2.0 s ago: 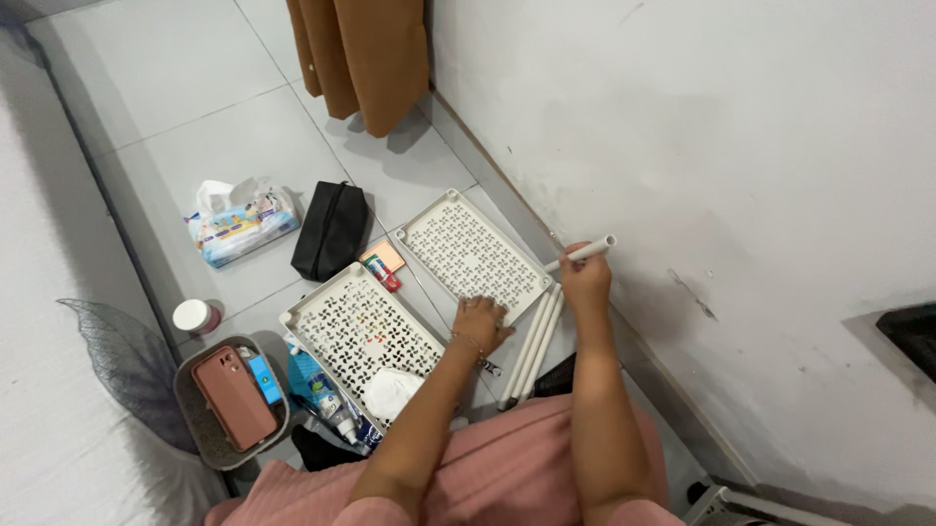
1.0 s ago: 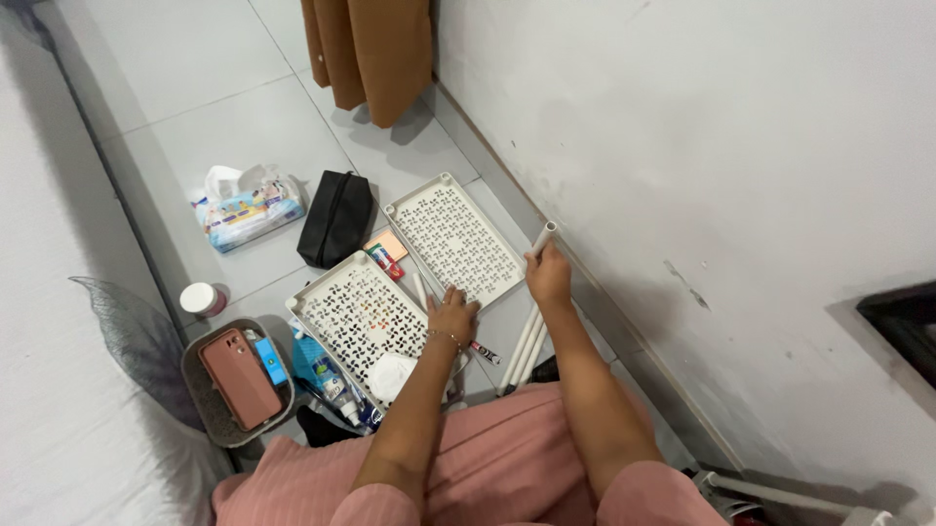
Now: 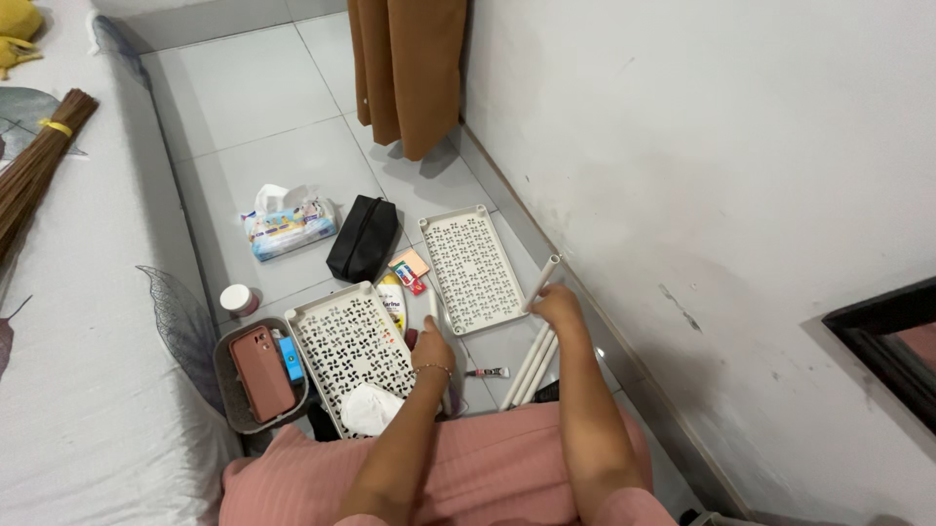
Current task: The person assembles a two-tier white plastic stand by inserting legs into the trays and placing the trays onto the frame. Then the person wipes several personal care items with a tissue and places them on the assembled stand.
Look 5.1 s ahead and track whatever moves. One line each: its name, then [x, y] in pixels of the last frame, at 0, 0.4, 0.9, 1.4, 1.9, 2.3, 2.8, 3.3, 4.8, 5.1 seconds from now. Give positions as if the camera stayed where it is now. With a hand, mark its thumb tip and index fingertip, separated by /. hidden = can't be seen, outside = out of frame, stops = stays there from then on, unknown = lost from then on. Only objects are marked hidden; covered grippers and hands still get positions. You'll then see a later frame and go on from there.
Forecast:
white plastic tube leg: [440, 348] [428, 302] [442, 315] [456, 300] [467, 276] [481, 281] [461, 310] [461, 307] [456, 319] [445, 299]
crumpled white tissue: [369, 409] [369, 409] [369, 409] [369, 409] [369, 409] [369, 409] [369, 409] [369, 409] [486, 319] [446, 293]
left hand: [439, 343]/[426, 317] [434, 300]/[420, 285] [431, 298]/[444, 314] [449, 323]/[453, 326] [439, 319]/[439, 308] [445, 309]/[442, 296] [462, 311]/[456, 299] [461, 316]/[456, 308] [431, 344]/[431, 333] [467, 318]/[471, 308]
right hand: [529, 307]/[538, 293] [489, 312]/[496, 304] [460, 352]/[454, 344] [481, 343]/[464, 330] [461, 318]/[461, 306] [457, 316]/[460, 306] [465, 327]/[462, 322] [466, 331]/[469, 314] [492, 328]/[484, 302] [442, 292]/[446, 288]

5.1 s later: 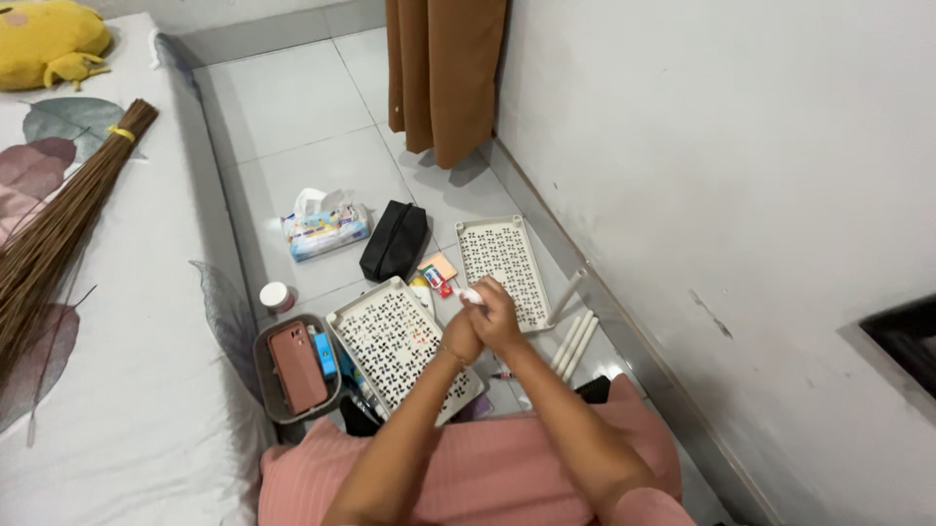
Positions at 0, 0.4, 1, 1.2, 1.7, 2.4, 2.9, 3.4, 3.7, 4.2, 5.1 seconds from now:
white perforated plastic tray: [502, 273] [502, 273] [502, 273] [502, 273] [488, 277] [485, 260] [501, 254] [488, 266] [489, 268] [486, 268] [515, 250]
white plastic tube leg: [567, 295] [567, 295] [567, 295] [567, 295] [567, 295] [567, 295] [576, 289] [569, 284] [571, 289] [565, 277] [547, 146]
white plastic tube leg: [471, 302] [486, 300] [488, 307] [492, 310] [499, 299] [487, 298] [494, 298] [491, 295] [491, 295] [488, 297] [530, 217]
crumpled white tissue: [471, 297] [488, 296] [506, 294] [490, 305] [494, 324] [602, 273] [584, 274] [558, 280] [555, 294] [532, 310] [563, 262]
left hand: [491, 322]/[495, 312] [488, 319]/[481, 322] [490, 318]/[484, 308] [485, 319]/[480, 320] [500, 303]/[498, 285] [497, 303]/[491, 289] [503, 306]/[500, 292] [502, 301]/[497, 285] [501, 302]/[494, 287] [497, 312]/[491, 301] [460, 283]/[427, 274]
right hand: [468, 295]/[472, 291] [505, 269]/[483, 294] [525, 269]/[497, 279] [509, 286]/[483, 310] [506, 303]/[492, 301] [593, 274]/[599, 266] [581, 255]/[573, 267] [553, 267]/[554, 285] [542, 283]/[546, 291] [516, 319]/[533, 320] [548, 255]/[556, 239]

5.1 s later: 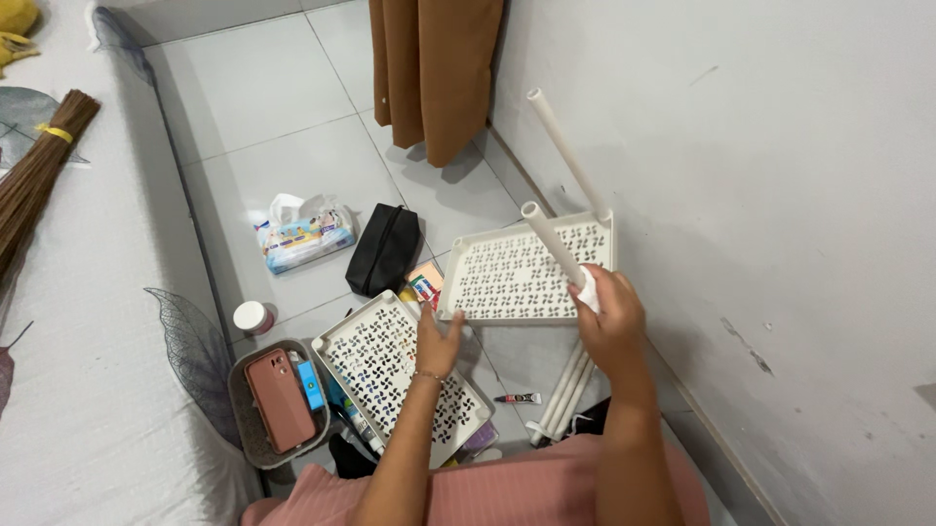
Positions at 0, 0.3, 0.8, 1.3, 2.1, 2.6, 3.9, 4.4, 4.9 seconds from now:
white perforated plastic tray: [528, 272] [516, 290] [501, 292] [508, 299] [499, 290] stops
white plastic tube leg: [567, 152] [535, 158] [526, 155] [482, 187] [449, 192] [432, 214] stops
white plastic tube leg: [559, 253] [603, 283] [612, 199] [559, 193] [522, 181] [501, 183] stops
white plastic tube leg: [559, 392] [559, 392] [559, 392] [559, 392] [559, 392] [565, 383] [551, 439] [518, 393] [585, 482]
crumpled white tissue: [586, 291] [620, 301] [572, 294] [551, 308] [552, 305] [578, 334] [570, 347] [493, 365] [575, 332]
left hand: [464, 304]/[426, 291] [417, 301]/[443, 325] [428, 314]/[440, 321] [455, 329]/[441, 331] [472, 337]/[470, 323] [488, 334]/[488, 331] [472, 394]/[490, 376] [472, 380]/[476, 413] [516, 411]/[501, 450]
right hand: [573, 288]/[582, 269] [598, 297]/[600, 280] [555, 294]/[571, 290] [539, 312]/[549, 308] [552, 307]/[554, 294] [572, 334]/[594, 336] [566, 313]/[560, 316] [513, 332]/[484, 355] [639, 295]/[618, 311]

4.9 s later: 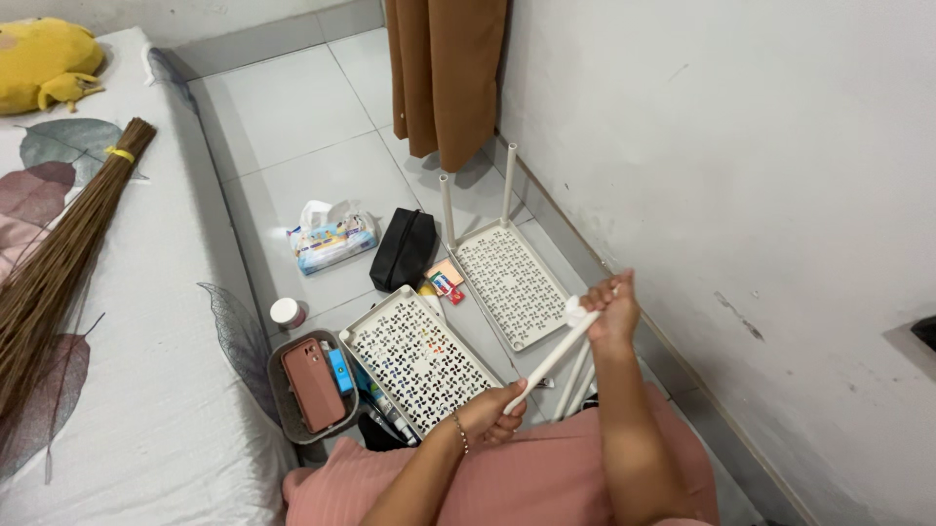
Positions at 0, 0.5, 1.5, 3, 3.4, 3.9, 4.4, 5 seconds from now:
white plastic tube leg: [553, 359] [514, 319] [489, 360] [462, 377] stops
crumpled white tissue: [576, 310] [508, 324] [526, 262] [490, 233] [457, 249] [458, 249] [453, 261] [463, 276]
left hand: [523, 378]/[509, 413] [503, 364]/[506, 390] [529, 368]/[524, 360] [505, 373]/[514, 349] [504, 371]/[513, 347] stops
right hand: [633, 272]/[614, 288] [526, 298]/[503, 322] [523, 266]/[530, 258] [486, 248]/[478, 236] [465, 261]/[448, 252] [463, 262]/[448, 253] [461, 267]/[448, 254] [478, 277]/[462, 273]

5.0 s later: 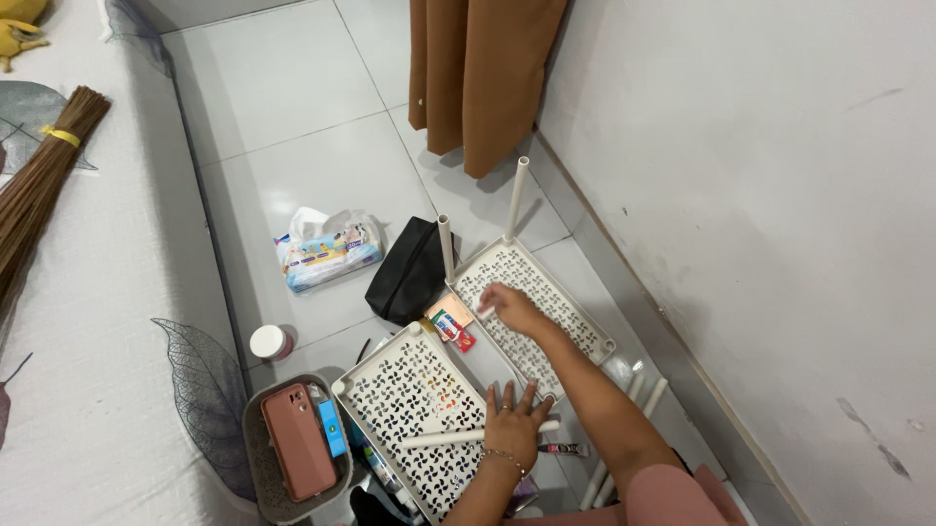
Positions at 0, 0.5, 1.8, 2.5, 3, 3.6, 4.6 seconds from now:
white plastic tube leg: [480, 434] [476, 428] [488, 417] [490, 416] [495, 420] [502, 465] [463, 475]
crumpled white tissue: [484, 307] [472, 275] [517, 253] [564, 307] [581, 339] [613, 399] [573, 370]
left hand: [536, 435]/[550, 399] [527, 417]/[540, 401] [535, 406]/[541, 400] [536, 402]/[545, 395] [542, 408]/[549, 399] [535, 378]/[531, 368] [481, 399]/[490, 401]
right hand: [501, 309]/[483, 303] [479, 287]/[460, 275] [517, 270]/[515, 253] [552, 324]/[556, 311] [592, 355]/[592, 353] [618, 391]/[588, 362] [570, 375]/[560, 365]

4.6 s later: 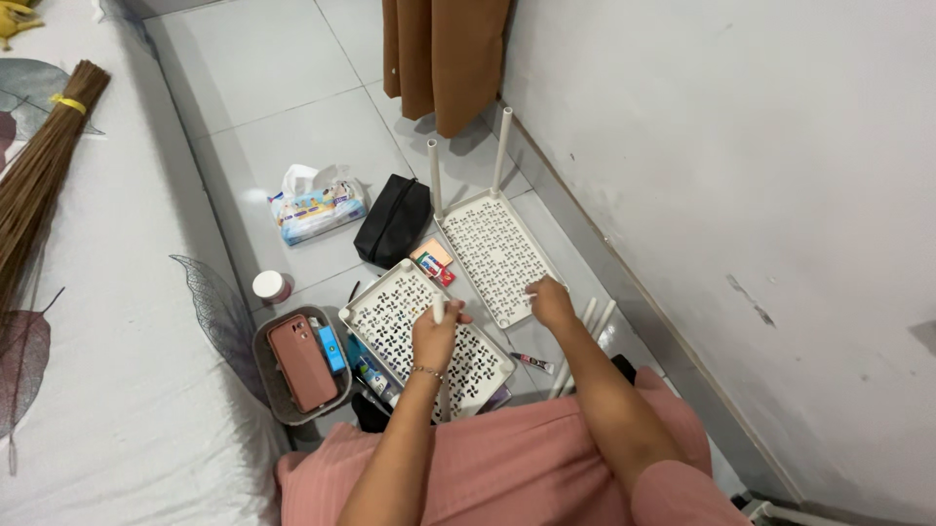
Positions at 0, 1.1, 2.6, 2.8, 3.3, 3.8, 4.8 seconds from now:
white plastic tube leg: [442, 358] [522, 277] [513, 305] stops
white plastic tube leg: [575, 346] [575, 346] [575, 346] [575, 346] [579, 316] [574, 332] [624, 291]
crumpled white tissue: [535, 294] hidden hidden hidden hidden hidden [605, 319]
left hand: [455, 303]/[463, 308] [402, 299]/[413, 318] [443, 339]/[439, 333] [441, 346]/[438, 341] [452, 350]/[449, 343] [552, 388]/[549, 389] [482, 332]/[482, 339]
right hand: [533, 298]/[524, 291] [509, 293]/[512, 288] [508, 323]/[513, 306] [552, 326]/[551, 318] [575, 314]/[587, 312] [578, 293]/[574, 298] [637, 275]/[647, 283]

